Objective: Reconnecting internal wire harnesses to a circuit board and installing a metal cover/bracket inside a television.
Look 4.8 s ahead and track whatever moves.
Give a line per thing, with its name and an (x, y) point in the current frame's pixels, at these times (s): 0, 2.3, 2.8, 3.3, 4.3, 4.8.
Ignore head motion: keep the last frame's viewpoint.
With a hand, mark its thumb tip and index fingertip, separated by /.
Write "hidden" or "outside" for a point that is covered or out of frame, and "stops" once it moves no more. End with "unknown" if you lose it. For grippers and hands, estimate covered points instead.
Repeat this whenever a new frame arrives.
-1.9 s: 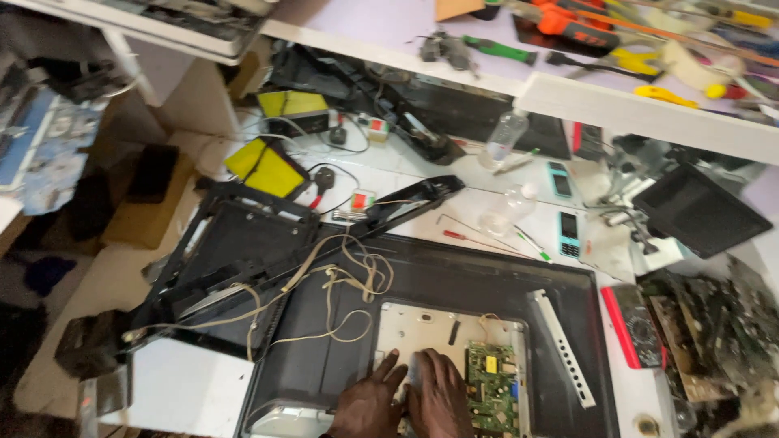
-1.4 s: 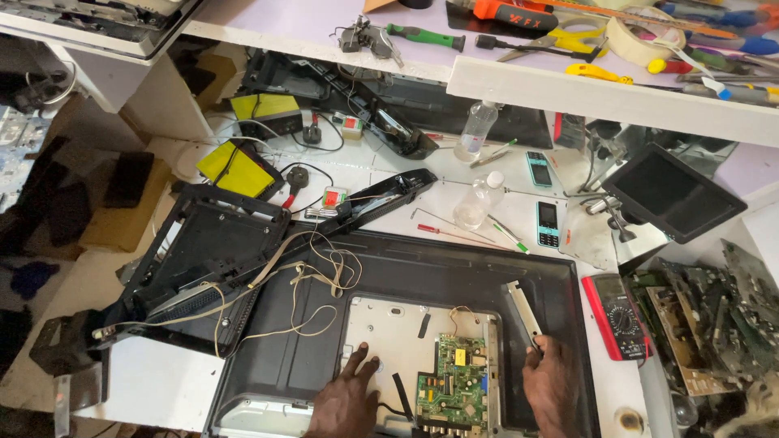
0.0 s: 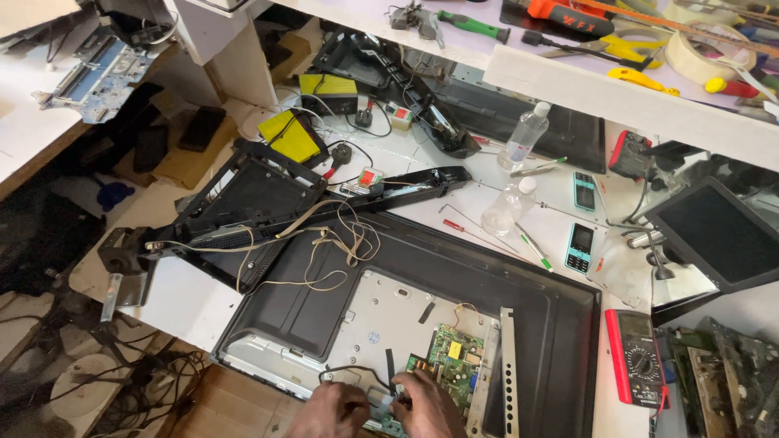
black sleeved wire harness: (360, 371) (372, 329) (398, 345) (391, 348) (401, 328) (411, 327)
left hand: (357, 411)/(354, 421) (395, 373)/(396, 374) (399, 350)/(397, 334) (391, 347)/(379, 331) (410, 335)/(398, 348) (408, 302)/(413, 317)

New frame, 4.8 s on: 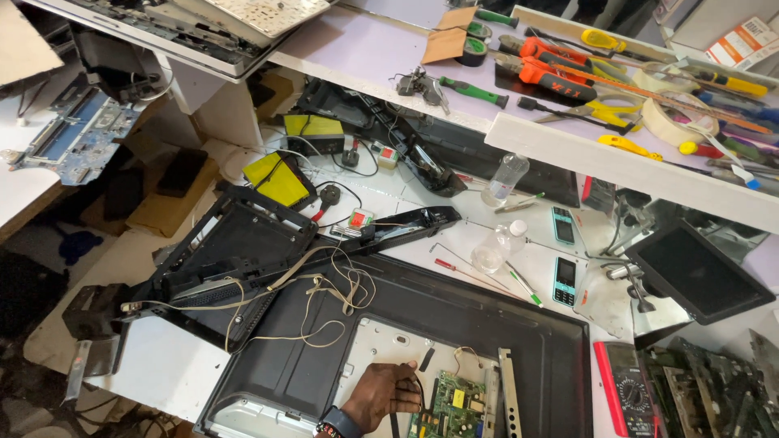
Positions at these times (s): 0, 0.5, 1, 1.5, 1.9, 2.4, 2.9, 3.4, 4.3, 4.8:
black sleeved wire harness: (417, 384) (417, 390) (417, 382) (423, 381) (428, 372) (427, 376) (416, 389) (412, 405) (419, 393) (416, 401)
green circuit board with yellow transformer: (453, 415) (453, 415) (453, 415) (464, 426) (457, 426) (458, 421) (458, 416) (459, 428) (453, 425) (458, 420)
left hand: (414, 358)/(418, 373) (421, 413)/(412, 414) outside outside outside/(451, 403) outside/(467, 417) outside/(454, 427) outside/(447, 434) outside/(448, 432) outside/(449, 430)
right hand: (432, 421)/(425, 422) outside/(446, 433) (453, 433)/(446, 417) (453, 425)/(446, 421) (472, 426)/(467, 415) (469, 432)/(459, 422) outside/(459, 428) outside outside/(463, 428) outside/(461, 433)

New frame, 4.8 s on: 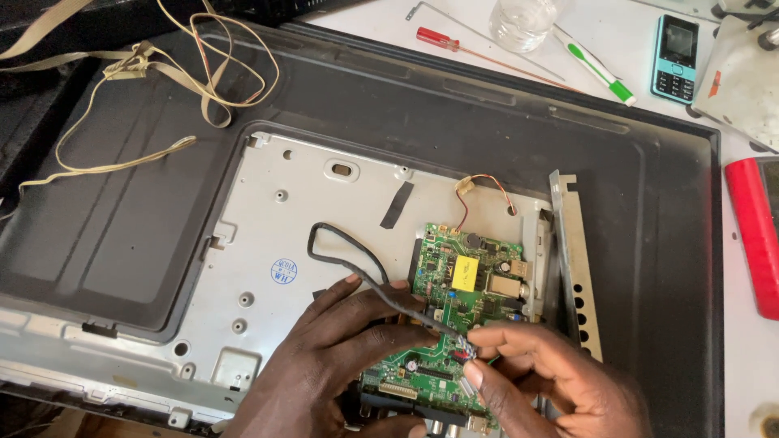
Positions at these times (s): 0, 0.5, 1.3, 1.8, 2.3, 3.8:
black sleeved wire harness: (371, 281) (372, 279) (363, 277) (368, 291) (372, 289) (355, 284)
green circuit board with yellow transformer: (456, 319) (458, 320) (461, 313) (468, 312) (469, 307) (466, 315)
left hand: (428, 424)/(439, 337) (430, 381)/(430, 329) (411, 335)/(420, 334) (403, 339)/(420, 328) (403, 340)/(421, 331) (411, 368)/(416, 349)
right hand: (473, 366)/(469, 336) (454, 368)/(446, 334) (446, 367)/(442, 347) (443, 375)/(441, 356) (439, 376)/(440, 357) (462, 350)/(460, 319)

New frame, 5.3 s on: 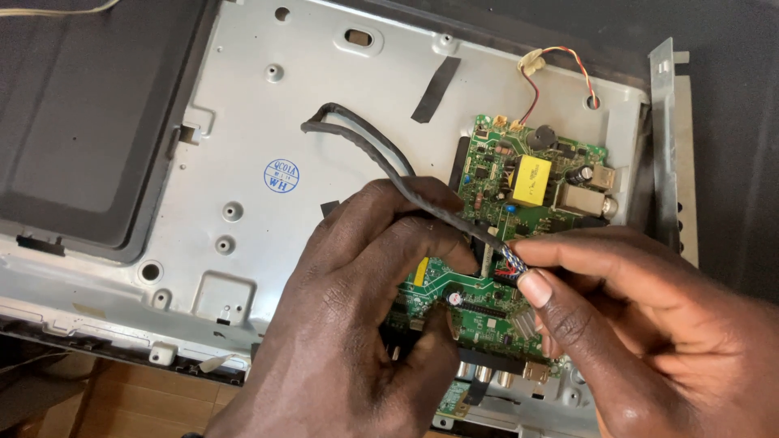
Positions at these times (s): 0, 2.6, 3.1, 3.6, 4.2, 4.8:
black sleeved wire harness: (396, 178) hidden hidden (404, 172) (412, 168) (396, 166)
green circuit board with yellow transformer: (514, 241) (477, 221) (507, 219) (519, 227) (532, 228) (527, 218)
left hand: (423, 333)/(472, 271) (420, 249)/(442, 263) (448, 256)/(468, 265) (462, 292)/(488, 284) (456, 291)/(488, 307) (423, 288)/(478, 278)

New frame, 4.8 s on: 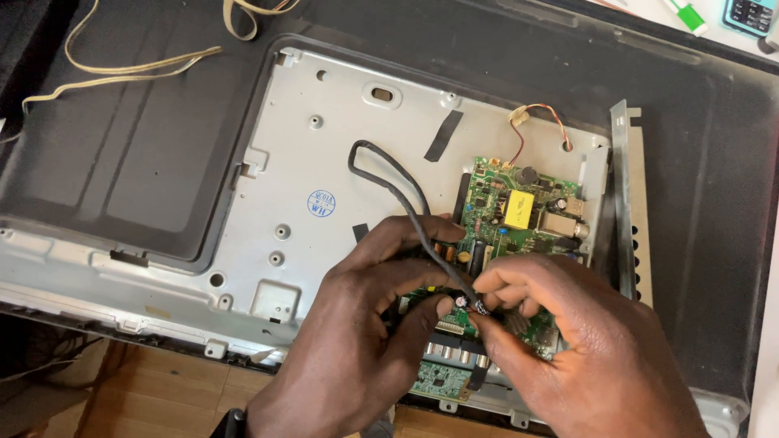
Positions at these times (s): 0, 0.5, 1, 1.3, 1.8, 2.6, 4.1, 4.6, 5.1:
black sleeved wire harness: (410, 209) (416, 209) (408, 215) (408, 221) (403, 227) (413, 217) (402, 231) (404, 214) (399, 190)
green circuit board with yellow transformer: (506, 253) (507, 250) (496, 252) (492, 255) (488, 258) (494, 256) (482, 265) (483, 254) (482, 267)
left hand: (433, 303)/(472, 295) (422, 299)/(464, 296) (469, 307)/(482, 309) (465, 308)/(488, 305) (474, 305)/(490, 306) (456, 321)/(494, 315) (492, 310)/(510, 306) (487, 313)/(489, 300) (490, 228)/(469, 241)
right hand: (485, 327)/(478, 290) (489, 322)/(478, 287) (518, 322)/(503, 293) (536, 322)/(515, 311) (531, 316)/(522, 308) (510, 320)/(482, 311) (524, 315)/(510, 302) (505, 328)/(518, 320) (626, 303)/(609, 293)

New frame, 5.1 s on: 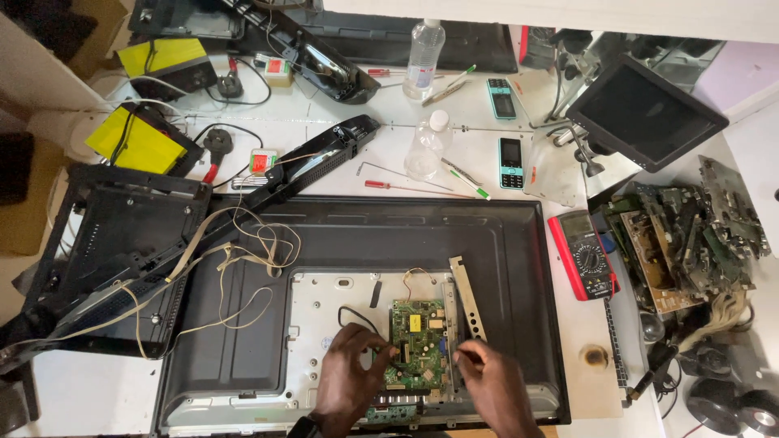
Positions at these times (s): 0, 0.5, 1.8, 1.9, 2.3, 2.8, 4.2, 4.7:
perforated metal bracket: (470, 311) (470, 311) (474, 317) (477, 321) (494, 351) (433, 361) (399, 396) hidden
left hand: (390, 348)/(386, 353) (454, 342)/(460, 315) (448, 365)/(468, 361) (455, 363)/(468, 363) (481, 335)/(471, 310) (393, 333)/(385, 335) (335, 377)/(327, 401) (287, 365)/(277, 386)
right hand: (455, 356)/(456, 350) (448, 377)/(451, 357) (477, 361)/(486, 341) (482, 365)/(492, 339) (514, 379)/(486, 362) (465, 372)/(451, 356) (431, 406)/(430, 390) unknown

